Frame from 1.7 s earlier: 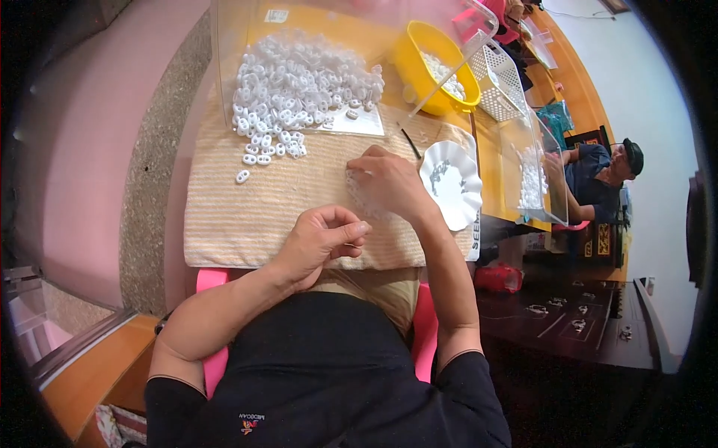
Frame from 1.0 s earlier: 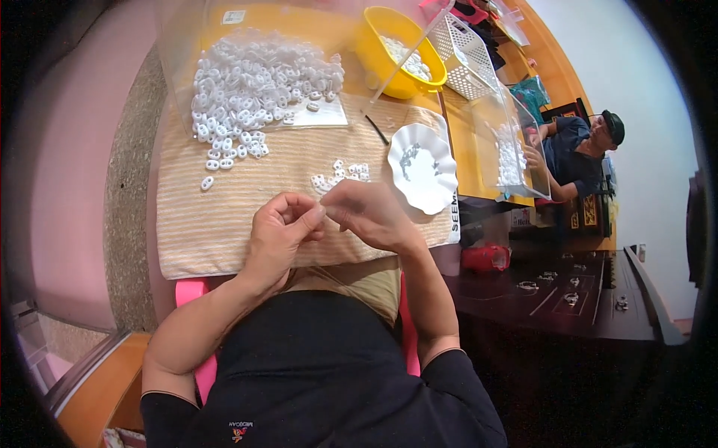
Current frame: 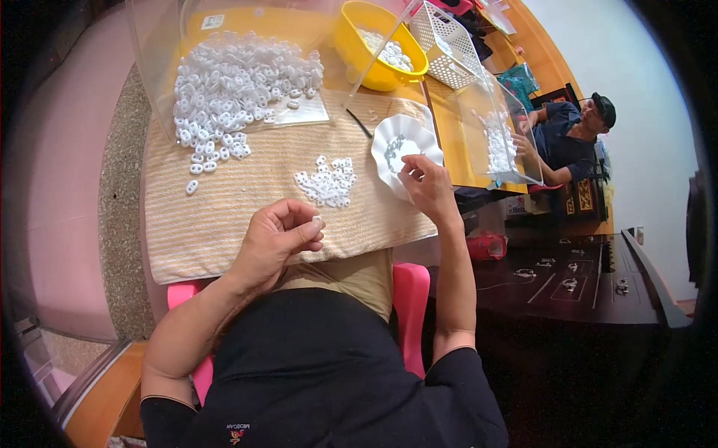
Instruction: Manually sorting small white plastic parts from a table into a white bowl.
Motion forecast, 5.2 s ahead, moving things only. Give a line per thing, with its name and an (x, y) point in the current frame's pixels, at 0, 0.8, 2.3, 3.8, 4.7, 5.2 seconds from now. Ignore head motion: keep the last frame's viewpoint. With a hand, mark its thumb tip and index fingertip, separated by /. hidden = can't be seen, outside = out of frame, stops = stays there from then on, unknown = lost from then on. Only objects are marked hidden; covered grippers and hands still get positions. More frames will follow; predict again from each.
right hand: (403, 173)/(405, 160) (401, 169)/(399, 160) (330, 223)/(325, 218) (325, 222)/(322, 223) stops

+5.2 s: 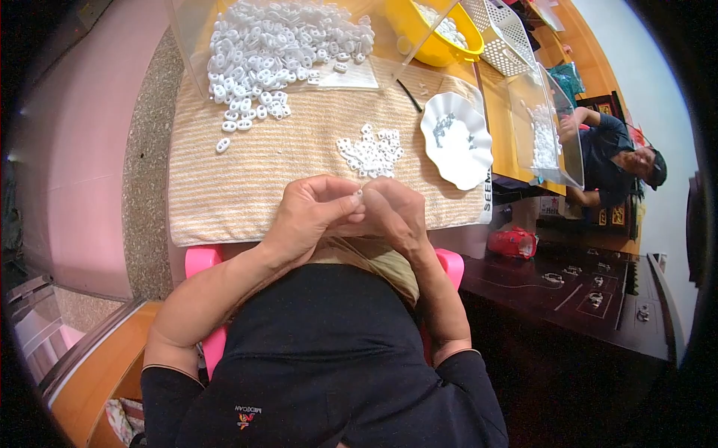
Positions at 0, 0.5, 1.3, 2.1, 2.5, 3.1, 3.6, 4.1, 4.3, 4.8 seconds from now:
small white plastic insert: (359, 192) (359, 192) (361, 192) (355, 187) (356, 187) (357, 187) (352, 181) stops
white oval two-hole plastic shell: (340, 67) (340, 67) (340, 67) (340, 67) (347, 79) (359, 98) (370, 116) (368, 140) (367, 151) (365, 177)
right hand: (368, 193)/(363, 199) (367, 192)/(361, 197) (373, 193)/(368, 192) (377, 128)/(376, 127) (351, 69)/(350, 65) (350, 81)/(350, 73) (366, 121)/(366, 108) (376, 155)/(372, 141) (375, 165)/(370, 149) (369, 182)/(362, 168)

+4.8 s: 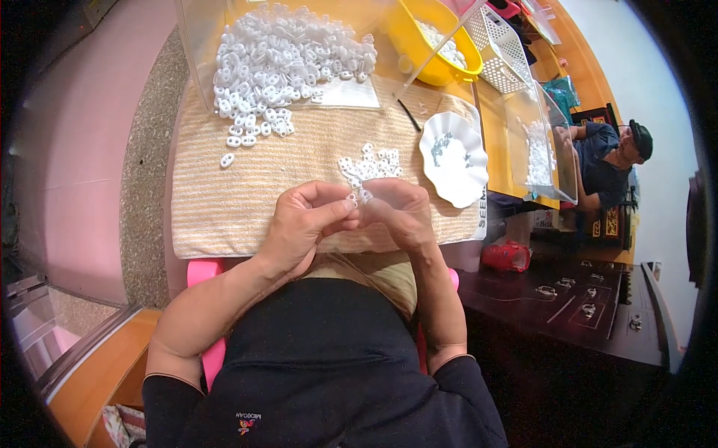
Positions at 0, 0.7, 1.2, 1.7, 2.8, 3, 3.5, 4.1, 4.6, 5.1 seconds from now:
white oval two-hole plastic shell: (366, 196) (366, 198) (367, 198) (367, 197) (363, 203) (363, 204) (364, 206) (363, 206) (363, 210) (364, 214)
left hand: (348, 204)/(348, 195) (349, 203)/(350, 196) (348, 204)/(350, 197) (349, 205)/(349, 198) (350, 207)/(351, 201) (351, 208)/(352, 202) (350, 208)/(353, 204) (351, 212)/(352, 208) (355, 210)/(354, 211) (356, 214)/(352, 216)
right hand: (368, 201)/(362, 186) (366, 208)/(362, 187) (366, 207)/(362, 186) (367, 207)/(365, 185) (361, 215)/(359, 193) (361, 216)/(360, 195) (363, 219)/(360, 196) (364, 221)/(360, 200) (363, 225)/(358, 204) (361, 234)/(358, 208)

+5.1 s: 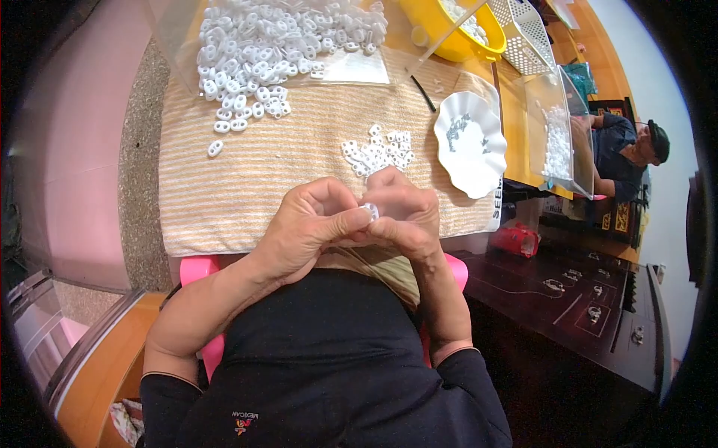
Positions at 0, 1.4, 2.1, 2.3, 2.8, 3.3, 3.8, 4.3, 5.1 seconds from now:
left hand: (361, 211)/(356, 212) (357, 198)/(354, 200) (359, 196)/(355, 198) (359, 195)/(354, 199) (357, 196)/(354, 198) (351, 186)/(353, 184) (351, 192)/(354, 184) unknown
right hand: (367, 231)/(363, 201) (503, 36)/(508, 34) (371, 91)/(372, 77) (389, 128)/(385, 111) (385, 137)/(385, 133) (364, 191)/(366, 192) (424, 164)/(427, 157) (471, 130)/(473, 123) (465, 126)/(466, 121)

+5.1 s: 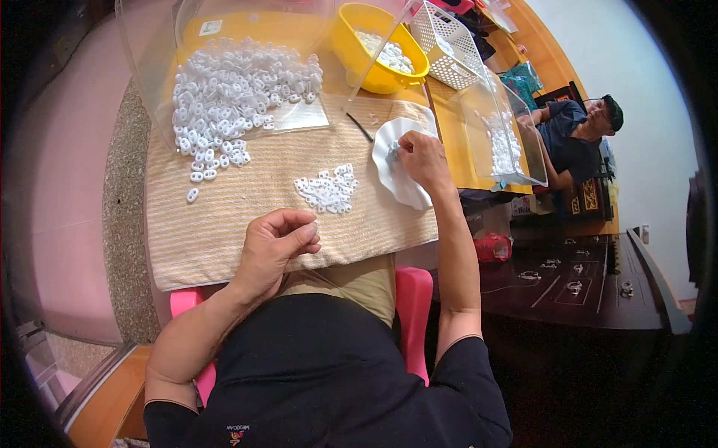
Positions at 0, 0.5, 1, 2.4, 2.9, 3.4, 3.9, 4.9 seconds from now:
right hand: (404, 149)/(404, 144) (424, 144)/(425, 140) (432, 166)/(432, 161) (425, 155)/(419, 152) (421, 158)/(416, 154) (388, 185)/(389, 181) (332, 224)/(331, 218) (329, 227)/(328, 226)

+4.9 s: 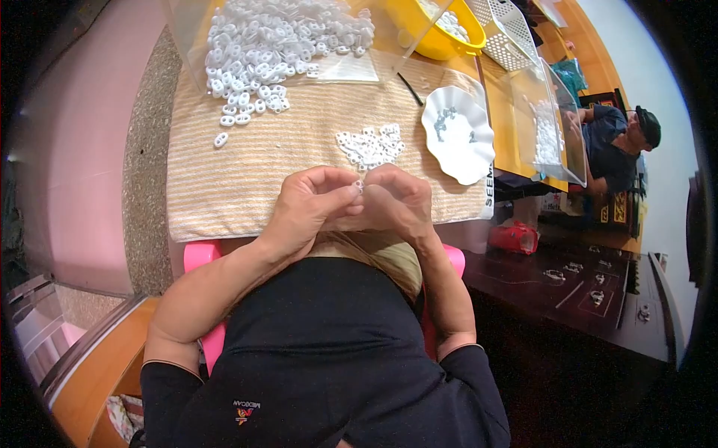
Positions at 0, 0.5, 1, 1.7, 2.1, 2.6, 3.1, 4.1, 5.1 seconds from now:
right hand: (369, 188)/(368, 187) (367, 189)/(365, 190) (364, 190)/(363, 193) (365, 192)/(364, 195) (373, 189)/(369, 192) (379, 168)/(378, 157) (380, 151)/(380, 142) (334, 75)/(332, 70) (326, 73)/(323, 67)

